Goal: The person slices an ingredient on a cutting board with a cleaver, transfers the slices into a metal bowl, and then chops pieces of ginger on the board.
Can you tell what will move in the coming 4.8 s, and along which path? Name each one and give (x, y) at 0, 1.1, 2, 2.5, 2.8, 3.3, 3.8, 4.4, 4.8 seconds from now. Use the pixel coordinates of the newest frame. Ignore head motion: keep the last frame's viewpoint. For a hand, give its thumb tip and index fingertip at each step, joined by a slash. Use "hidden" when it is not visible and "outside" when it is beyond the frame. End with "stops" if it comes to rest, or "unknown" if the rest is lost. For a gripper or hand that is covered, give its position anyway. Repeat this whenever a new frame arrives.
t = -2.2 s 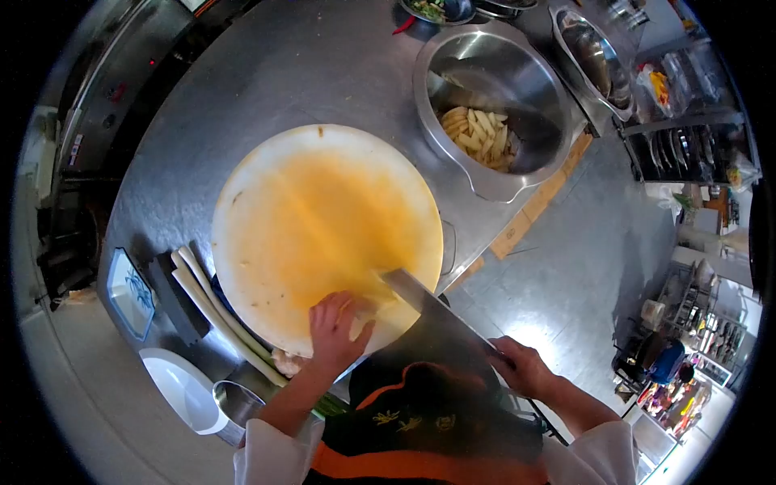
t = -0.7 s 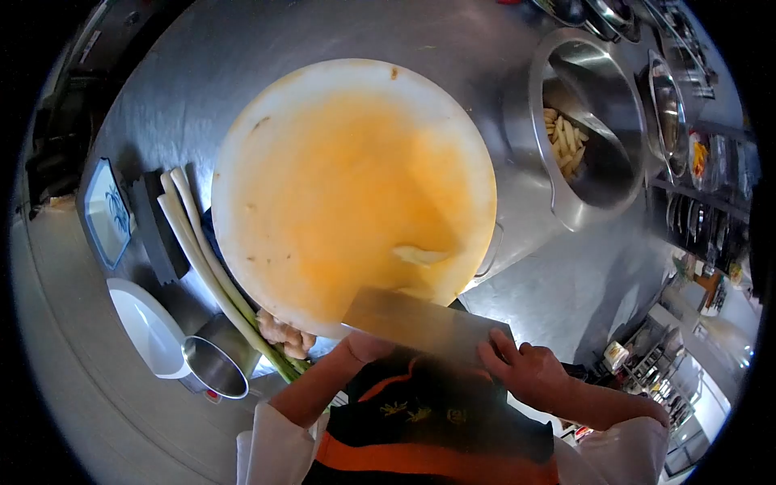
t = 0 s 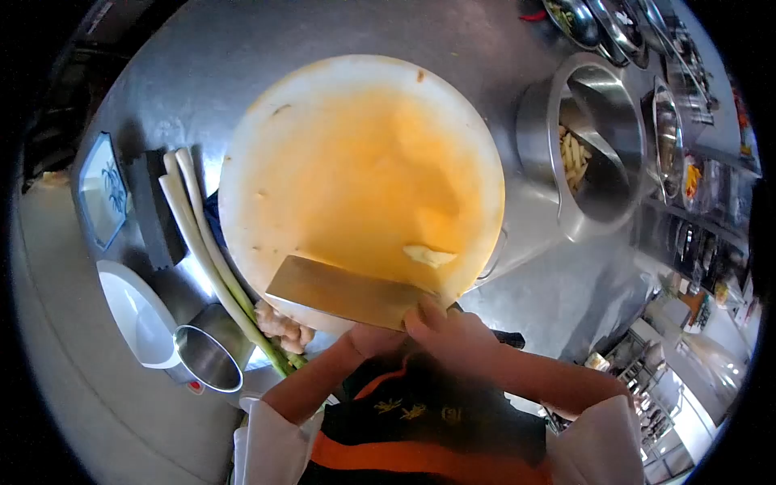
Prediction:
steel cleaver: (359, 296) (376, 287) (397, 315) (402, 311) (376, 299) (393, 316) (402, 314) (391, 310) (404, 321)
right hand: (432, 339)/(420, 318) (440, 345)/(440, 325) (474, 364)/(459, 344) (478, 360)/(466, 341) (444, 342)/(433, 322) (466, 364)/(455, 341) (463, 360)/(456, 337) (461, 356)/(455, 336) (465, 364)/(462, 340)

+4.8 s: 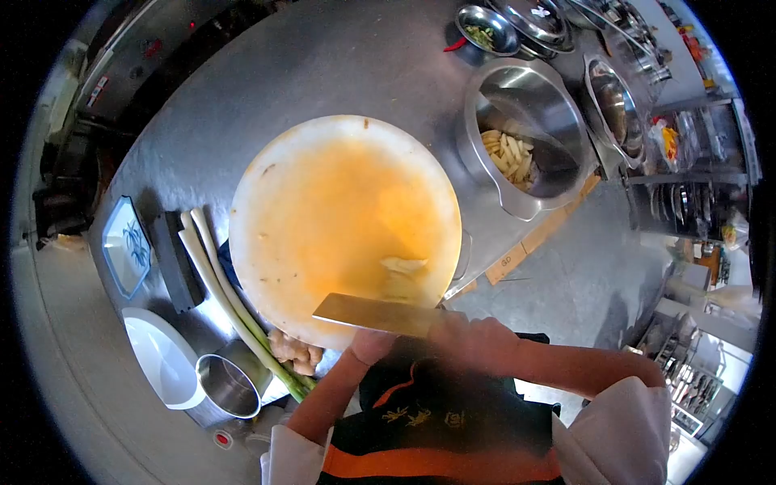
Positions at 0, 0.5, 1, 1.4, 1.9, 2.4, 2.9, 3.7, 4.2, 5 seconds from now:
steel cleaver: (384, 316) (339, 308) (380, 317) (382, 318) (385, 313) (372, 310) (388, 295) (381, 299) stops
left hand: (405, 327)/(406, 312) (403, 331)/(406, 315) (403, 326)/(406, 309) (402, 325)/(404, 308) (403, 324)/(406, 306) (398, 328)/(405, 316) (392, 322)/(395, 311) stops
right hand: (448, 348)/(438, 326) (403, 331)/(389, 315) (445, 348)/(433, 324) (445, 344)/(434, 323) (449, 342)/(435, 321) (439, 337)/(420, 318) (440, 324)/(428, 305) (433, 334)/(422, 313) (445, 340)/(431, 322) (440, 341)/(424, 321)

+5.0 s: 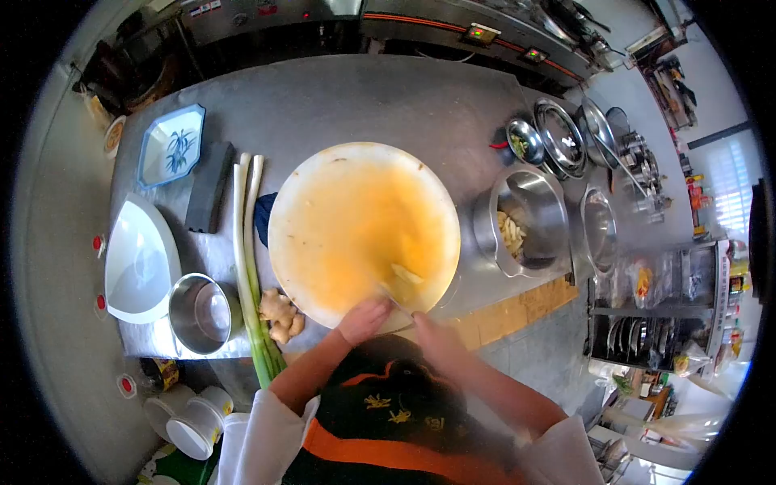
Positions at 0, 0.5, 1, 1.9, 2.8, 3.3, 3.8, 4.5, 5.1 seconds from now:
steel cleaver: (388, 293) (386, 292) (390, 275) (374, 282) (373, 268) (376, 286) (375, 256) (363, 256) (359, 269)
right hand: (424, 338)/(417, 318) (420, 331)/(415, 310) (418, 317)/(418, 301) (402, 318)/(401, 299) (404, 316)/(401, 297) (414, 328)/(408, 309) (407, 306)/(408, 287) (395, 304)/(396, 292) (389, 313)/(387, 296)

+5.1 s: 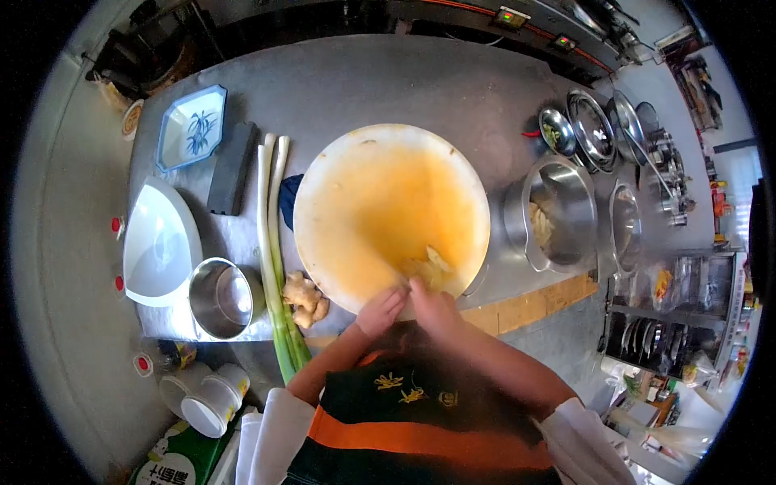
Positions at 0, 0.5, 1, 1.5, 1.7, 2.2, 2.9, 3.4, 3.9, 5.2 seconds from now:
steel cleaver: (388, 256) (394, 276) (395, 271) (408, 235) (407, 280) (425, 335) (470, 283) (486, 267) (577, 298) (452, 264)
pale yellow vegetable slices: (428, 268) (428, 268) (428, 268) (428, 268) (428, 268) (428, 268) (427, 269) (453, 244) (542, 230) (542, 230)
left hand: (396, 313)/(404, 297) (395, 313)/(403, 298) (394, 312)/(402, 300) (399, 304)/(407, 293) (414, 354)/(427, 344) (405, 260)/(410, 253) (436, 281)/(432, 248) (488, 255)/(477, 226) (557, 212)/(554, 211) (305, 315)/(292, 290)
right hand: (416, 302)/(415, 285) (428, 317)/(421, 297) (427, 316)/(421, 297) (438, 290)/(440, 273) (462, 310)/(457, 296) (464, 349)/(465, 345) (481, 321)/(478, 314) (491, 310)/(487, 297) (554, 345)/(557, 337) (476, 308)/(474, 299)

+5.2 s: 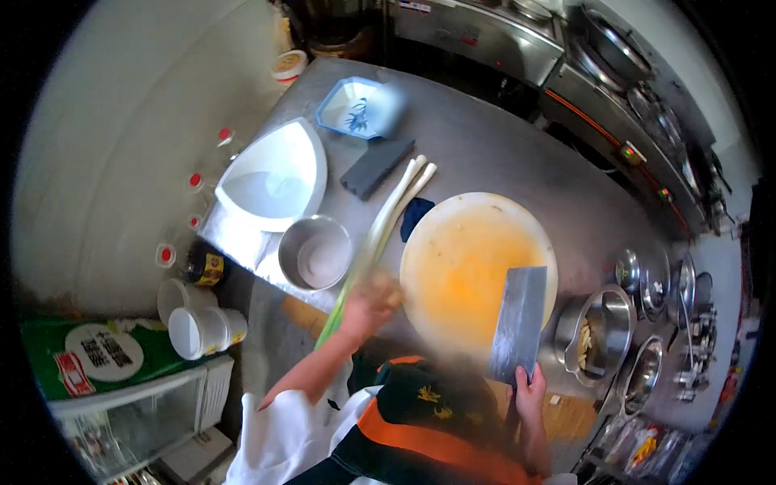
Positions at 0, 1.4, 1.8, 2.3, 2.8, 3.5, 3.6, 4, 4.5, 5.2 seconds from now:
steel cleaver: (519, 327) (497, 324) (491, 334) (500, 328) (498, 337) (499, 332) (501, 331) (488, 325) (485, 322) (483, 319)
large knobby ginger root: (383, 292) (510, 283) stops
small ginger piece: hidden hidden hidden (470, 290) (478, 292) (475, 312) (483, 312) hidden hidden hidden
left hand: (386, 307)/(392, 282) (491, 245)/(493, 232) (515, 281)/(522, 260) (472, 305)/(473, 282) (467, 297)/(487, 283) (467, 320)/(472, 302) (474, 318)/(478, 303) (464, 324)/(479, 319) (463, 324)/(470, 319) (458, 326)/(464, 322)
right hand: (519, 369)/(520, 362) (515, 381)/(520, 367) (506, 383)/(509, 363) (505, 384)/(511, 369) (504, 398)/(509, 385) (495, 388)/(504, 370) (497, 386)/(506, 366) (492, 388)/(498, 363) (495, 385)/(499, 358) (496, 379)/(501, 353)

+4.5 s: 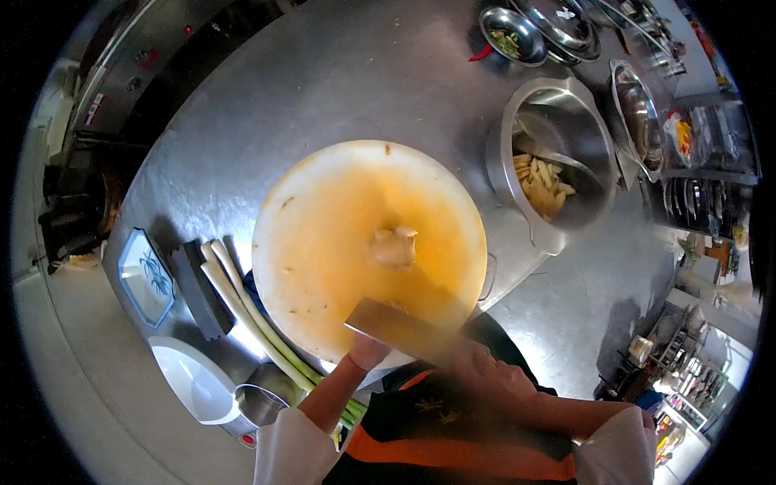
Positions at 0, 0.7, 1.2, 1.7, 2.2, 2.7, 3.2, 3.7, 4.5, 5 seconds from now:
steel cleaver: (407, 333) (403, 333) (403, 333) (386, 325) (353, 307) (382, 329) (367, 327) (345, 310) (347, 309) (377, 331)
left hand: (400, 327)/(401, 315) (399, 333)/(400, 321) (400, 332)/(402, 319) (397, 337)/(397, 324) (398, 335)/(394, 314) (397, 334)/(399, 320) (392, 330)/(395, 316) (392, 332)/(391, 306) (403, 345)/(396, 319) (396, 334)/(401, 319)
right hand: (477, 381)/(457, 357) (473, 376)/(453, 351) (472, 381)/(450, 357) (451, 366)/(429, 342) (421, 345)/(400, 325) (458, 375)/(433, 349) (441, 369)/(420, 346) (410, 346)/(394, 323) (414, 343)/(394, 322) (450, 374)/(427, 351)

